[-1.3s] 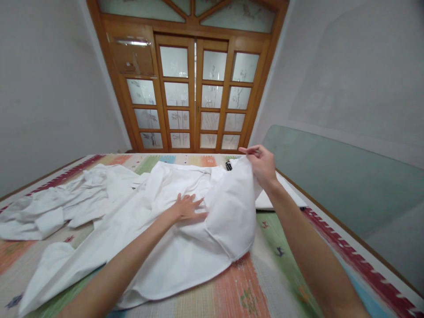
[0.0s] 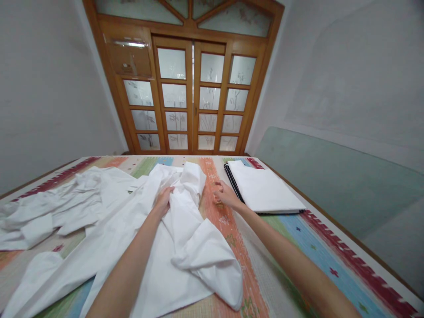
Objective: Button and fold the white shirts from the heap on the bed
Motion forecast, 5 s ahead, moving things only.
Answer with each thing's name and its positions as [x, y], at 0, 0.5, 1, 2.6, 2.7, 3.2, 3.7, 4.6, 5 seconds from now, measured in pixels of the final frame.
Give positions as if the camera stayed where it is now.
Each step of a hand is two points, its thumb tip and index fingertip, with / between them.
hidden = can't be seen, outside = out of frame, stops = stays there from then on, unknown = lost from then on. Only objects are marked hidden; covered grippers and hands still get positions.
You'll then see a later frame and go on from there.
left hand: [175, 188]/[173, 189] [166, 183]/[165, 187] [161, 180]/[160, 185] [182, 196]/[180, 186] [183, 197]/[182, 187] [195, 199]/[192, 204] [185, 188]/[189, 197] [189, 196]/[193, 194] [193, 204]/[192, 199]
right hand: [213, 192]/[212, 184] [201, 184]/[205, 185] [215, 156]/[218, 161] [259, 144]/[263, 145] [263, 155]/[266, 155] [221, 172]/[219, 172] [197, 178]/[192, 175] [203, 166]/[203, 169] [203, 170]/[203, 171]

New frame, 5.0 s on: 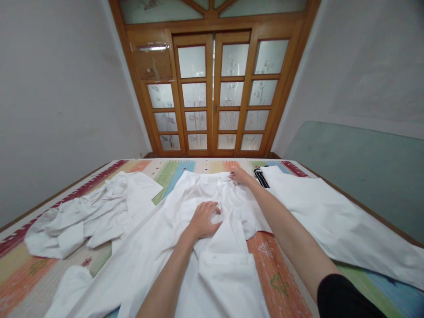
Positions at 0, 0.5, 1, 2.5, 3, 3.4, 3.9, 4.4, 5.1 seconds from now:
white long-sleeved button-up shirt: [205, 238] [204, 239] [209, 245] [212, 256] [216, 261] [216, 258] [215, 261] [219, 266] [224, 264]
left hand: [223, 222]/[221, 215] [222, 215]/[221, 220] [219, 215]/[221, 212] [205, 254]/[205, 239] [246, 249]/[246, 270] [242, 300]/[239, 290] [199, 258]/[193, 245] [198, 275]/[193, 254] [182, 250]/[175, 231]
right hand: [230, 176]/[230, 177] [230, 175]/[229, 171] [245, 219]/[241, 217] [292, 288]/[281, 291] [282, 289]/[260, 290] [270, 273]/[262, 256] [283, 250]/[279, 251] outside outside

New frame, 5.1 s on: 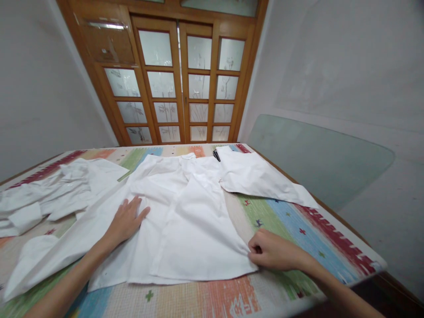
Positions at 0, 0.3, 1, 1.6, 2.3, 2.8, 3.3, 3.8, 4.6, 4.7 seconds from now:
white long-sleeved button-up shirt: [176, 208] [175, 210] [180, 209] [185, 210] [181, 208] [181, 207] [180, 207] [177, 209] stops
left hand: [146, 209]/[140, 201] [150, 206]/[149, 205] [150, 207]/[144, 210] [190, 192]/[187, 197] [172, 206]/[171, 212] [176, 216]/[177, 206] [174, 212]/[177, 209] [167, 208]/[166, 205] [177, 218]/[178, 208] [176, 217]/[177, 207]
right hand: [255, 257]/[264, 261] [234, 243]/[246, 252] [240, 222]/[249, 234] [218, 184]/[215, 183] [209, 182]/[212, 176] [206, 186]/[208, 180] [213, 234]/[207, 212] [248, 293]/[227, 241] [269, 286]/[260, 288] [259, 280]/[254, 283]

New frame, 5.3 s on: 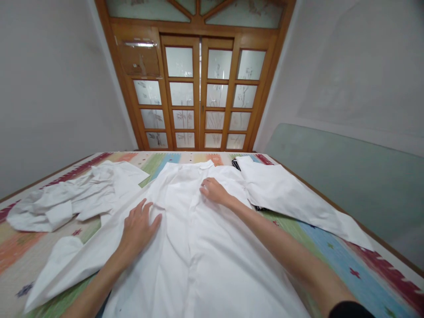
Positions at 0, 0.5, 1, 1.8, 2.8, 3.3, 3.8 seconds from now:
white long-sleeved button-up shirt: [194, 223] [188, 217] [187, 216] [189, 221] [195, 227] stops
left hand: [158, 215]/[154, 205] [146, 216]/[136, 205] [135, 216]/[139, 206] [125, 217]/[129, 205] [198, 266]/[205, 240] [141, 205]/[134, 193] [129, 179]/[129, 180]
right hand: [202, 190]/[202, 187] [200, 176]/[202, 175] [199, 170]/[199, 175] [216, 199]/[217, 189] [221, 203]/[220, 192] [244, 228]/[248, 222] [261, 272]/[249, 244]

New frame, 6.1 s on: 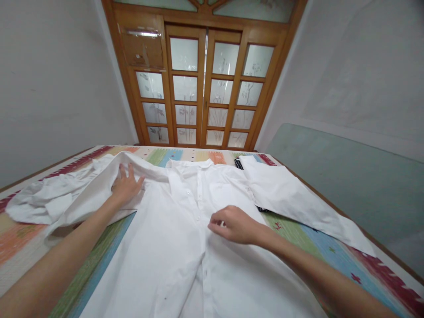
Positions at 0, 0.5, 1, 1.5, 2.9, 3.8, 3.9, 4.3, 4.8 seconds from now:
white long-sleeved button-up shirt: [199, 221] [198, 216] [200, 211] [200, 212] [199, 207] [197, 210] [197, 210] [197, 207] [197, 205]
left hand: [144, 176]/[130, 164] [172, 164]/[168, 166] [186, 158]/[185, 162] unknown
right hand: [212, 227]/[211, 232] [204, 180]/[204, 174] stops

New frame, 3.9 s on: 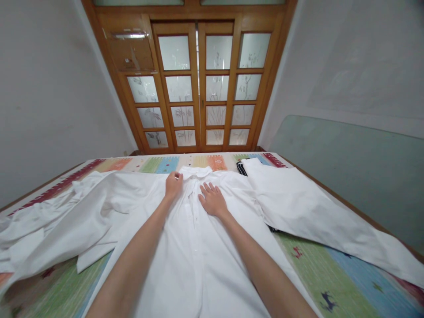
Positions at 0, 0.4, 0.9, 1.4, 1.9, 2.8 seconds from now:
white long-sleeved button-up shirt: [196, 231] [196, 226] [196, 225] [196, 225] [196, 226] [195, 250]
left hand: [180, 175]/[181, 176] [187, 175]/[186, 172] [183, 172]/[188, 172] [187, 171]/[185, 171] [189, 175]/[189, 170] [175, 269]/[180, 238]

